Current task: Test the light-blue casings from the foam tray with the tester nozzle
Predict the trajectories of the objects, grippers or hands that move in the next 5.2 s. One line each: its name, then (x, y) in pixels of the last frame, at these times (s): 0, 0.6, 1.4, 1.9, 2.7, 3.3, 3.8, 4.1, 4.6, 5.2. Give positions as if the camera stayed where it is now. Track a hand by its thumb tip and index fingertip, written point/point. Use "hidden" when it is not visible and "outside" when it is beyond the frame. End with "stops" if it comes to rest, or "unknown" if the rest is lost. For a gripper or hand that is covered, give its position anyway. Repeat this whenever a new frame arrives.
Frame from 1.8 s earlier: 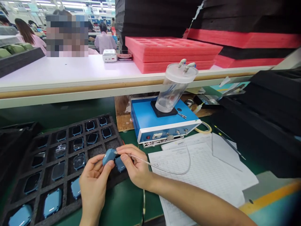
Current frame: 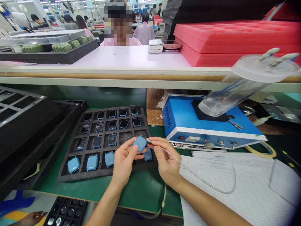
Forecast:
clear tester tube with nozzle: (212, 186) (212, 181) (211, 180) (213, 176) (218, 177) (214, 181) (214, 180) (215, 175) (204, 184) (193, 199)
left hand: (140, 145)/(138, 139) (144, 147)/(140, 138) (145, 147)/(141, 138) (145, 147)/(139, 138) (145, 147)/(139, 137) (146, 149)/(141, 139) (144, 149)/(137, 136) (143, 148)/(139, 139) (140, 144)/(136, 135) (139, 149)/(138, 141)
right hand: (156, 148)/(151, 145) (157, 146)/(151, 143) (156, 145)/(151, 143) (156, 144)/(150, 142) (156, 143)/(150, 142) (155, 145)/(149, 143) (154, 145)/(148, 143) (155, 143)/(148, 142) (148, 145)/(149, 133) (145, 149)/(142, 150)

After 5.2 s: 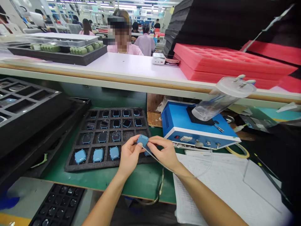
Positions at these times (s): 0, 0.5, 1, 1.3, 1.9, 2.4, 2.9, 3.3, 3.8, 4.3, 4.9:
light-blue watch casing: (143, 141) (140, 146) (101, 140) (110, 136) (108, 134) (119, 139) (118, 139) (120, 140) (119, 143) (119, 145) (119, 145)
light-blue watch casing: (116, 136) (116, 136) (116, 136) (117, 136) (120, 136) (130, 143) (129, 143) (128, 147) (126, 150) (128, 152) (128, 153)
clear tester tube with nozzle: (188, 178) (187, 178) (193, 178) (196, 172) (192, 193) stops
left hand: (145, 142)/(142, 136) (139, 150)/(139, 147) (104, 144)/(99, 138) (118, 137)/(110, 138) (123, 135)/(120, 131) (131, 139)/(129, 136) (132, 139)/(132, 137) (134, 142)/(131, 144) (132, 145)/(127, 149) (133, 147)/(129, 152) (131, 145)/(128, 152)
right hand: (148, 143)/(145, 144) (144, 144)/(143, 148) (141, 138)/(139, 141) (138, 140)/(137, 143) (133, 139)/(129, 136) (137, 143)/(130, 141) (138, 143)/(132, 141) (138, 149)/(132, 146) (136, 151)/(130, 149) (136, 151)/(132, 150) (138, 152)/(132, 151)

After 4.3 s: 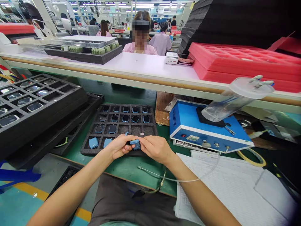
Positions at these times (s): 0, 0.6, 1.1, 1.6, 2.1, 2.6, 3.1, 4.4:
light-blue watch casing: (127, 134) (127, 135) (124, 139) (121, 149) (128, 140) (135, 132) (139, 133) (139, 133)
light-blue watch casing: (135, 142) (135, 143) (132, 146) (132, 155) (123, 127) (125, 128) stops
clear tester tube with nozzle: (189, 181) (189, 181) (189, 181) (189, 181) (189, 181) (189, 181) (189, 181) (197, 184)
small SIM card tray: hidden hidden hidden (137, 151) (147, 131) (142, 135) (144, 132) hidden
left hand: (139, 138)/(136, 141) (138, 136)/(135, 141) (136, 140)/(134, 144) (133, 148)/(132, 153) (127, 126)/(125, 124) (138, 126)/(138, 128) (141, 129)/(140, 130) (142, 132)/(140, 130)
right hand: (142, 141)/(139, 140) (144, 142)/(139, 141) (141, 146)/(136, 144) (140, 152)/(136, 152) (151, 133)/(148, 135) (145, 137)/(143, 139) (144, 136)/(142, 137) (173, 186)/(158, 203)

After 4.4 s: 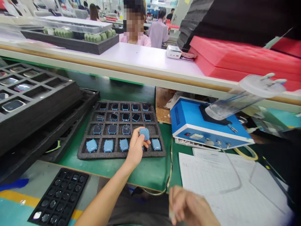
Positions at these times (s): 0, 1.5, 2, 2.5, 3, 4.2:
light-blue watch casing: (144, 134) (154, 132) (153, 131) (152, 130) (152, 130) (148, 129)
clear tester tube with nozzle: (221, 192) (209, 158) (207, 157) (205, 157) (204, 157) (204, 164)
left hand: (147, 133)/(144, 130) (157, 137)/(153, 130) (156, 136)/(151, 130) (154, 134)/(147, 128) (154, 134)/(148, 128) (149, 129)/(145, 124)
right hand: (188, 193)/(173, 212) (163, 135)/(160, 132) (164, 132)/(160, 131) (166, 129)/(161, 129) (166, 130)/(161, 129) (164, 131)/(160, 129)

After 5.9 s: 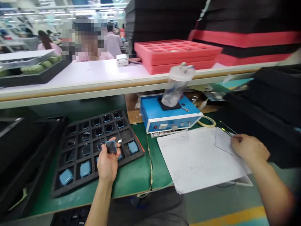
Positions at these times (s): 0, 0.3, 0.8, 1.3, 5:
light-blue watch casing: (111, 147) (108, 147) (106, 149) (103, 152) hidden
orange stick tool: (140, 144) (140, 144) (139, 143) (138, 142) (166, 150)
left hand: (102, 142)/(112, 140) (101, 143)/(111, 139) (99, 146)/(109, 143) (97, 149)/(104, 144) (113, 161)/(113, 158)
right hand: (224, 130)/(220, 133) (187, 143)/(185, 141) (140, 141)/(137, 137) (142, 146)/(139, 144) unknown

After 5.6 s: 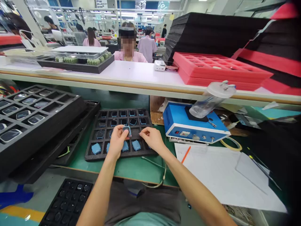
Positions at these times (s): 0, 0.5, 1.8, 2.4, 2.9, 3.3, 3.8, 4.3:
light-blue watch casing: (127, 131) (142, 134) (143, 142) (143, 143) (143, 141) stops
small SIM card tray: (141, 133) (149, 135) (146, 141) (146, 143) (147, 144) (148, 145) (150, 147) (151, 145)
left hand: (130, 129)/(127, 128) (143, 133)/(141, 129) (144, 136)/(145, 138) (144, 138)/(146, 138) (143, 139)/(146, 136) stops
right hand: (141, 134)/(141, 136) (150, 136)/(150, 137) (145, 142)/(141, 139) (147, 146)/(146, 145) (153, 149)/(147, 148) (156, 150)/(148, 148) (158, 152)/(151, 151) (155, 145)/(152, 147)

